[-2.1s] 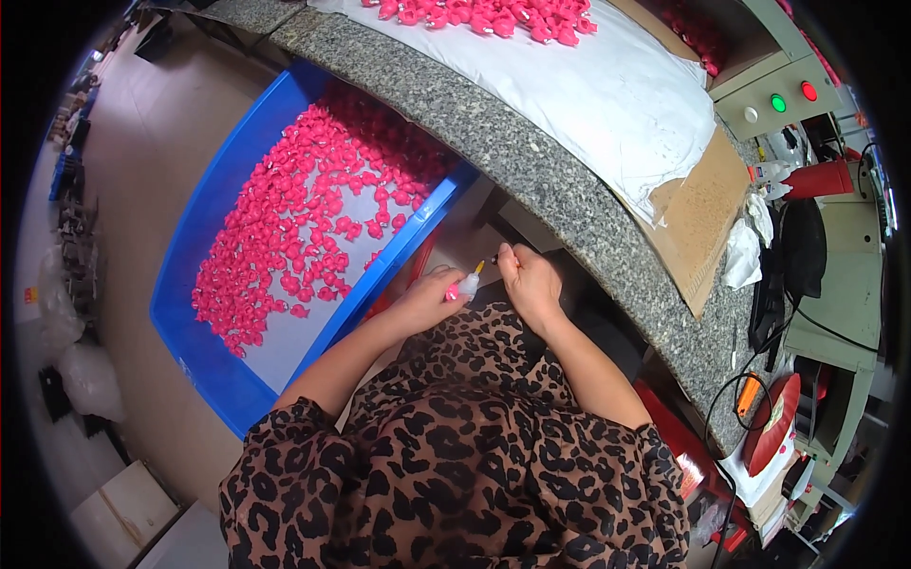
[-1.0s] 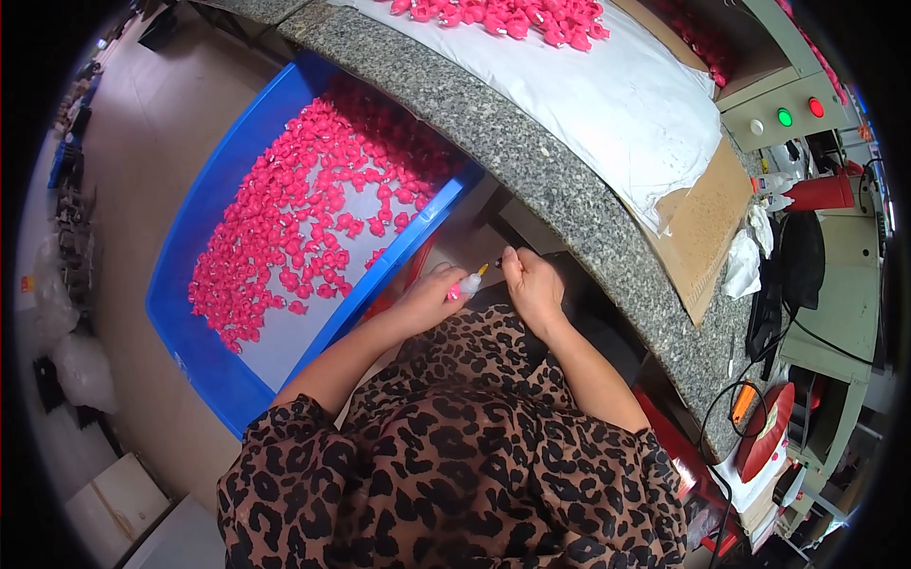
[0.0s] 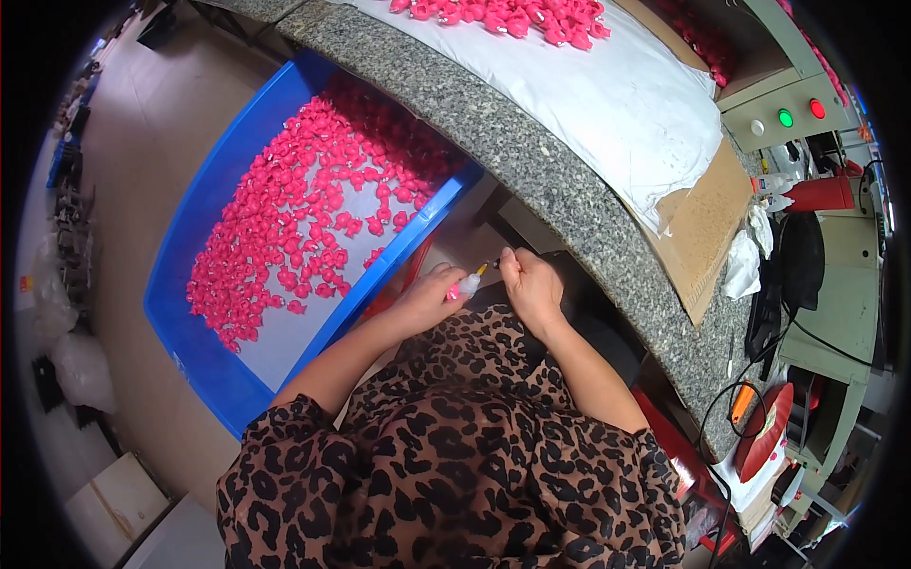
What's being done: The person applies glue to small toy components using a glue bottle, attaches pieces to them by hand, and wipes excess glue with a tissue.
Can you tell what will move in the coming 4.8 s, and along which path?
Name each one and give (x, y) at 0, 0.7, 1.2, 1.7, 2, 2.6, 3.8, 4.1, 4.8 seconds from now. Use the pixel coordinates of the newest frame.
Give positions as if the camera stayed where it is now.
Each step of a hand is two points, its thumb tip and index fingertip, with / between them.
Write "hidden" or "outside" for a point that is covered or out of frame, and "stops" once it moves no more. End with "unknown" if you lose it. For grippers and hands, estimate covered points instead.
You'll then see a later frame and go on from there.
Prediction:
small pink toy piece: (454, 293) (452, 293) (451, 283) (681, 243) (703, 225) (706, 251) (720, 227) (709, 225) (702, 234)
glue bottle with yellow nozzle: (470, 284) (468, 284) (480, 282) (699, 258) (717, 243) (712, 272) (755, 261) (760, 271) (763, 275)
orange lighter: (502, 262) (503, 261) (694, 330) (746, 315) stops
crumpled white tissue: (760, 229) (760, 229) (760, 229) (760, 229) (765, 214) (738, 229) (746, 255) stops
left hand: (467, 301)/(465, 281) (466, 304)/(465, 282) (478, 302)/(478, 281) (694, 273)/(694, 253) (716, 257)/(715, 240) (717, 280)/(710, 271) (725, 247)/(719, 242) (712, 248)/(712, 241) (705, 257)/(704, 242)

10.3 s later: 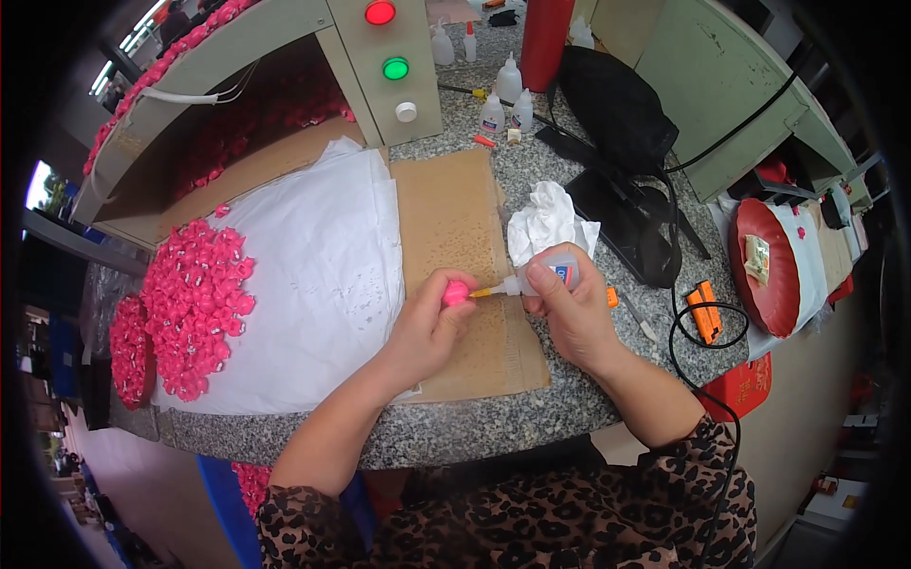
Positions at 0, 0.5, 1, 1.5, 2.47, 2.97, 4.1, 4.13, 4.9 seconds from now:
small pink toy piece: (455, 293) (454, 291) (459, 294) (454, 294) (463, 285) (468, 291) (473, 298) stops
glue bottle with yellow nozzle: (544, 276) (547, 292) (553, 264) (524, 270) (503, 313) (503, 317) (511, 314) (511, 313) (524, 295)
left hand: (469, 307)/(473, 294) (467, 300)/(476, 289) (457, 291)/(482, 291) (470, 299)/(472, 294) (473, 301)/(468, 270) (478, 312)/(478, 276) (473, 312)/(480, 286) (474, 311)/(480, 286) (482, 318)/(479, 284)
right hand: (537, 269)/(537, 272) (527, 299)/(540, 283) (558, 255)/(552, 254) (531, 277)/(519, 257) (481, 272)/(478, 294) (491, 272)/(483, 293) (494, 282)/(488, 301) stops

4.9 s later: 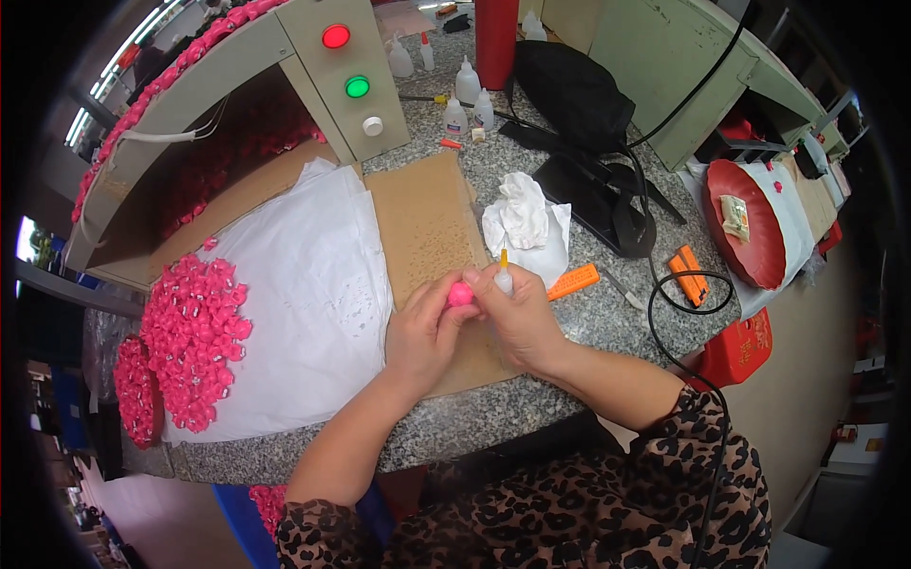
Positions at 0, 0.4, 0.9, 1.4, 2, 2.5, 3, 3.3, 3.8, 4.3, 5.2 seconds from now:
small pink toy piece: (460, 294) (461, 294) (441, 289) (435, 292) (439, 301) (441, 304) (419, 288) (411, 285) (418, 287) (421, 288) (436, 287)
glue bottle with yellow nozzle: (504, 283) (502, 285) (503, 271) (488, 283) (485, 296) (489, 285) (541, 221) (538, 230) (553, 216) (489, 279) (486, 281)
crumpled white tissue: (520, 211) (520, 211) (520, 211) (520, 211) (520, 211) (520, 211) (520, 211) (520, 211) (503, 206) (449, 300) (460, 325)
left hand: (469, 312)/(461, 280) (470, 309)/(462, 276) (462, 293)/(445, 288) (460, 295)/(441, 294) (425, 274)/(447, 288) (439, 278)/(445, 292) (413, 268)/(420, 283) (404, 264)/(412, 279) (414, 267)/(416, 285) (413, 264)/(420, 284) (420, 269)/(446, 284)
right hand: (476, 274)/(471, 291) (474, 279)/(469, 291) (474, 264)/(473, 278) (455, 290)/(456, 293) (448, 310)/(456, 303) (451, 303)/(465, 300) (524, 231)/(526, 218) (533, 249)/(529, 224) (534, 217)/(533, 207) (462, 305)/(458, 293) (453, 297)/(451, 293)

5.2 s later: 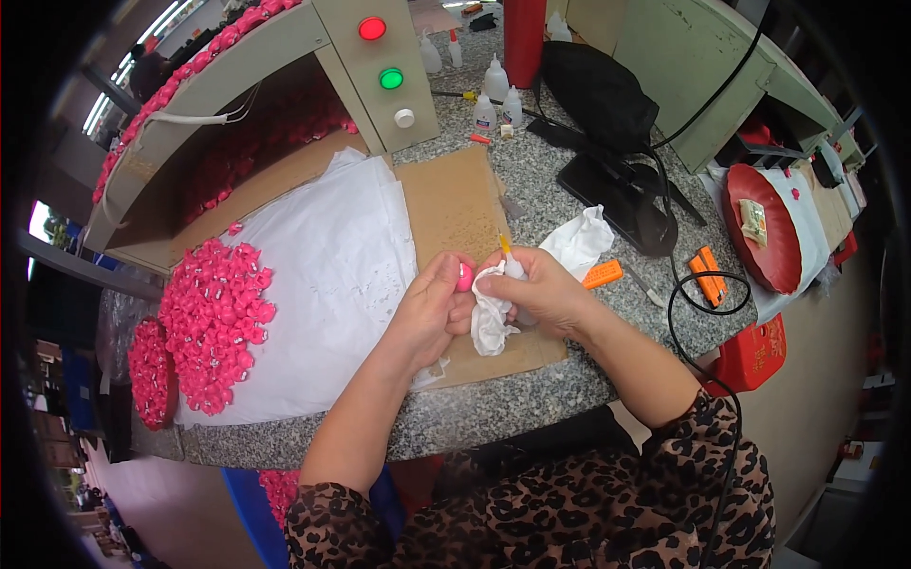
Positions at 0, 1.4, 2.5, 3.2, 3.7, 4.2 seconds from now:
left hand: (450, 257)/(474, 273) (453, 260)/(486, 267) (457, 256)/(473, 271) (463, 266)/(470, 281) (466, 268)/(475, 280) (447, 258)/(466, 269)
right hand: (482, 286)/(479, 283) (482, 277)/(469, 265) (481, 282)/(477, 275) (481, 282)/(476, 281) (481, 279)/(480, 277) (491, 267)/(481, 267)

